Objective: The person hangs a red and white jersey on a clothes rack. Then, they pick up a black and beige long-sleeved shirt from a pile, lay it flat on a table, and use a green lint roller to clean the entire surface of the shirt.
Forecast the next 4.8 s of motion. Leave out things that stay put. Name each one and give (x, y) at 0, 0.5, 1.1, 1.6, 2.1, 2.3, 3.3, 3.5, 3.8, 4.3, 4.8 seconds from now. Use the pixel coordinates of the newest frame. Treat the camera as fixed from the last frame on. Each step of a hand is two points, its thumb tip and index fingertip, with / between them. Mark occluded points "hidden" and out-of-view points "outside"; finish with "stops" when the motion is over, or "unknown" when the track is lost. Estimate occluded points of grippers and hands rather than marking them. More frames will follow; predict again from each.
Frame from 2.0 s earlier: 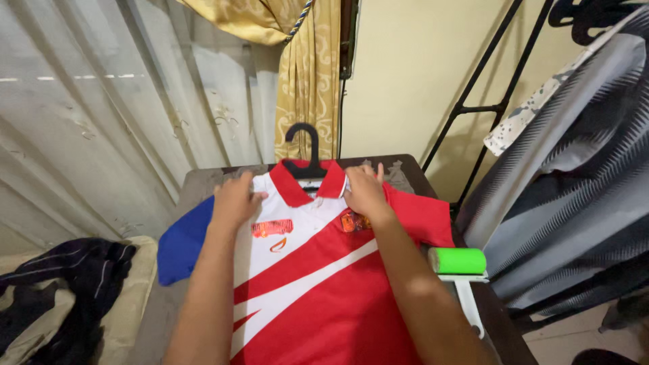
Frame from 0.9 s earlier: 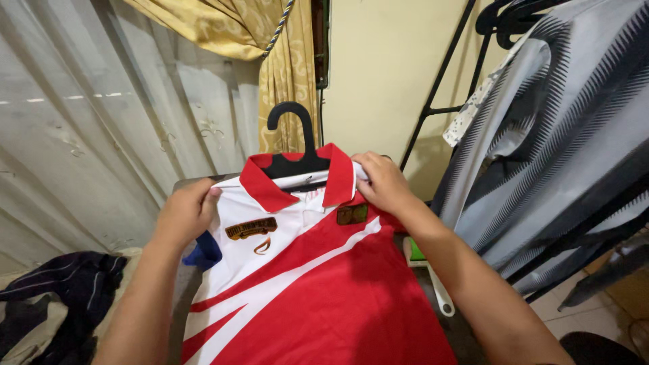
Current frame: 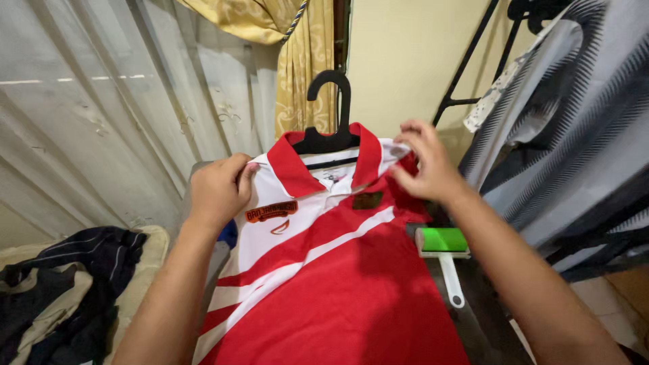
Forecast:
red and white jersey: (322, 253) (323, 238) (335, 186) (379, 134) (491, 133) (539, 158) (623, 266) (622, 264) (619, 241) (588, 236) (583, 189)
black plastic hanger: (337, 140) (343, 116) (395, 53) (526, 12) outside outside outside outside outside outside outside
green lint roller: (442, 244) (442, 244) (442, 244) (442, 244) (442, 244) (442, 244) (436, 246) (425, 248) (414, 255) (590, 240) (590, 240)
left hand: (254, 165)/(249, 166) (233, 141)/(229, 136) (306, 251)/(297, 214) (360, 200)/(363, 191) (444, 159)/(434, 130) (497, 159)/(492, 134) (453, 264)/(443, 234) (437, 259)/(426, 234) (448, 253)/(441, 229) (548, 248)/(575, 176) (575, 128)/(594, 103)
right hand: (392, 167)/(398, 139) (372, 141)/(364, 130) (409, 96)/(406, 84) (501, 92)/(493, 71) outside/(640, 119) outside outside outside/(641, 188) outside/(645, 141) (618, 113)/(643, 91) (635, 40)/outside

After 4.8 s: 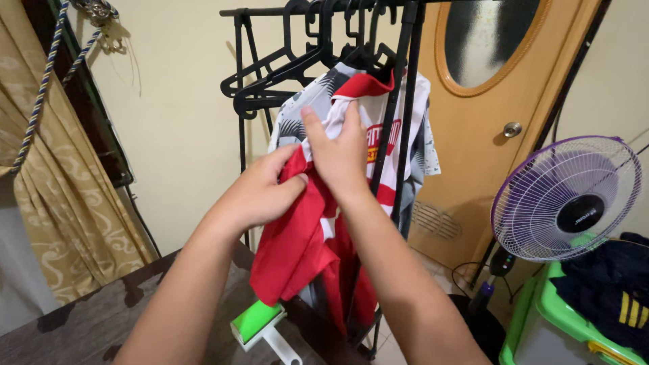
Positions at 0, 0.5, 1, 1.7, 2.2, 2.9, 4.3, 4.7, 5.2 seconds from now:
red and white jersey: (333, 218) (342, 200) (347, 191) (345, 196) (341, 198) (333, 187) (317, 329) (317, 329) hidden
black plastic hanger: (369, 59) (366, 51) (379, 38) (363, 54) (364, 59) (357, 51) hidden hidden hidden
grey patterned jersey: (299, 122) (299, 122) (306, 113) (291, 141) (297, 116) (267, 170) (267, 170) (267, 170) hidden
left hand: (303, 177)/(309, 154) (300, 166)/(295, 156) (295, 134)/(301, 122) (290, 128)/(280, 123) (311, 135)/(292, 108) (253, 265)/(256, 259) outside outside outside
right hand: (305, 110)/(331, 113) (305, 104)/(328, 95) (321, 89)/(341, 80) (316, 104)/(336, 90) (312, 97)/(324, 93) (270, 214)/(303, 176) outside outside outside

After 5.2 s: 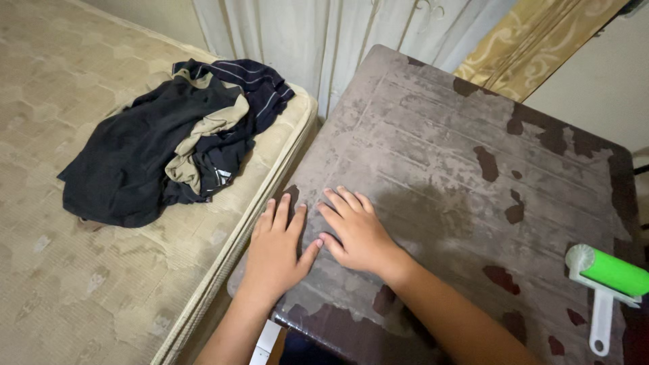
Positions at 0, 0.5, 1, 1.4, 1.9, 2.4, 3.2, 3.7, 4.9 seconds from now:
black and beige long-sleeved shirt: (147, 150) (147, 150) (147, 150) (147, 150) (138, 134) (146, 137) (217, 128) (358, 214) (374, 216)
left hand: (317, 242)/(302, 205) (309, 258)/(300, 216) (247, 212)/(236, 204) (202, 183)/(170, 159) (225, 169)/(212, 145) (239, 185)/(232, 167) (89, 175)/(114, 120) (266, 253)/(267, 233) (354, 113)/(351, 104)
right hand: (323, 237)/(320, 206) (312, 226)/(305, 194) (271, 204)/(272, 195) (263, 208)/(262, 183) (248, 156)/(251, 133) (271, 140)/(262, 129) (489, 126)/(459, 114) outside (440, 139)/(449, 130)

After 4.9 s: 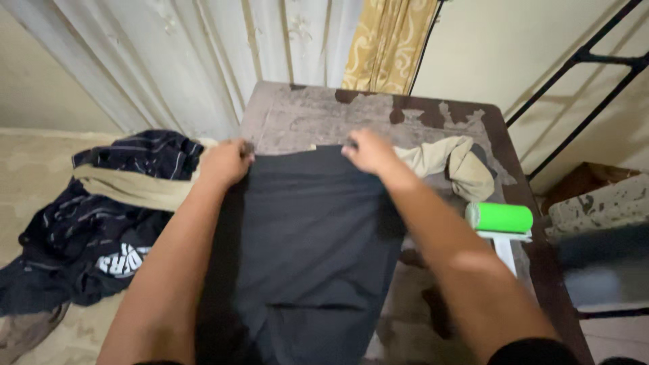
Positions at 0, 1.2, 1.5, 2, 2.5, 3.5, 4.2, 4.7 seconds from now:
black and beige long-sleeved shirt: (304, 243) (301, 246) (308, 236) (298, 258) (303, 237) (357, 212) (357, 209) (357, 190)
left hand: (254, 156)/(251, 148) (250, 186)/(243, 168) (260, 149)/(248, 142) (304, 188)/(302, 172) (263, 114)/(260, 101) (356, 114)/(377, 102) (296, 157)/(304, 134) (277, 159)/(264, 122)
right hand: (343, 151)/(349, 140) (379, 158)/(387, 152) (375, 152)/(382, 147) (320, 223)/(307, 204) (387, 181)/(386, 160) (422, 155)/(422, 109) (456, 109)/(479, 82) (470, 119)/(480, 100)

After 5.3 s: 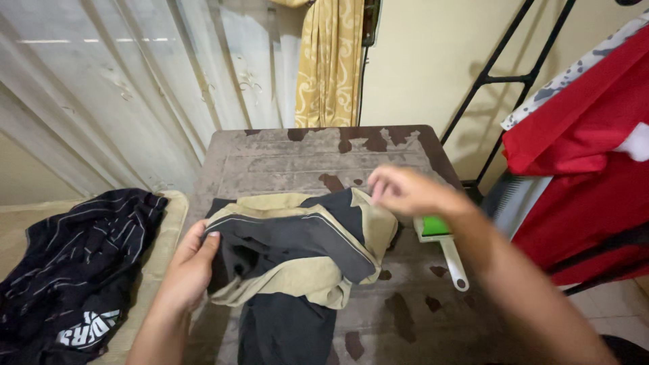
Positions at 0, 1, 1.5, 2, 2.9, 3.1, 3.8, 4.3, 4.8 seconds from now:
black and beige long-sleeved shirt: (294, 253) (316, 215) (286, 172) (321, 187) (329, 214) (331, 214) (321, 208) (335, 206) (330, 206)
left hand: (217, 232)/(227, 224) (180, 240)/(195, 231) (88, 92)/(86, 97) (223, 110)/(223, 112) (287, 174)/(274, 154) (284, 173)/(270, 149) (265, 235)/(258, 239) (170, 202)/(174, 203) (291, 251)/(265, 232)
right hand: (376, 203)/(370, 188) (399, 138)/(404, 123) (430, 76)/(430, 70) (448, 105)/(438, 104) (409, 164)/(400, 152) (409, 165)/(401, 151) (393, 181)/(402, 167) (423, 143)/(421, 139) (427, 157)/(421, 147)

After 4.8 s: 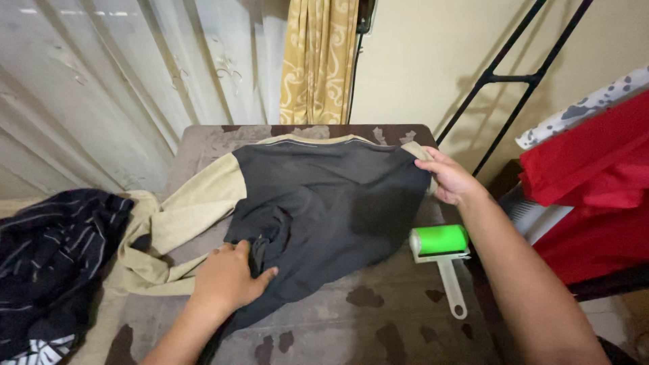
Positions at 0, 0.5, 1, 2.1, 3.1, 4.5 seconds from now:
black and beige long-sleeved shirt: (314, 218) (305, 232) (311, 231) (312, 237) (307, 228) (309, 220)
left hand: (271, 270)/(242, 249) (192, 262)/(195, 264) (234, 313)/(192, 305) (213, 346)/(206, 341) (248, 189)/(236, 171) (359, 325)/(348, 310)
right hand: (417, 163)/(411, 151) (430, 148)/(427, 141) (444, 176)/(445, 143) (455, 177)/(460, 172) (376, 182)/(383, 154) (427, 218)/(443, 196)

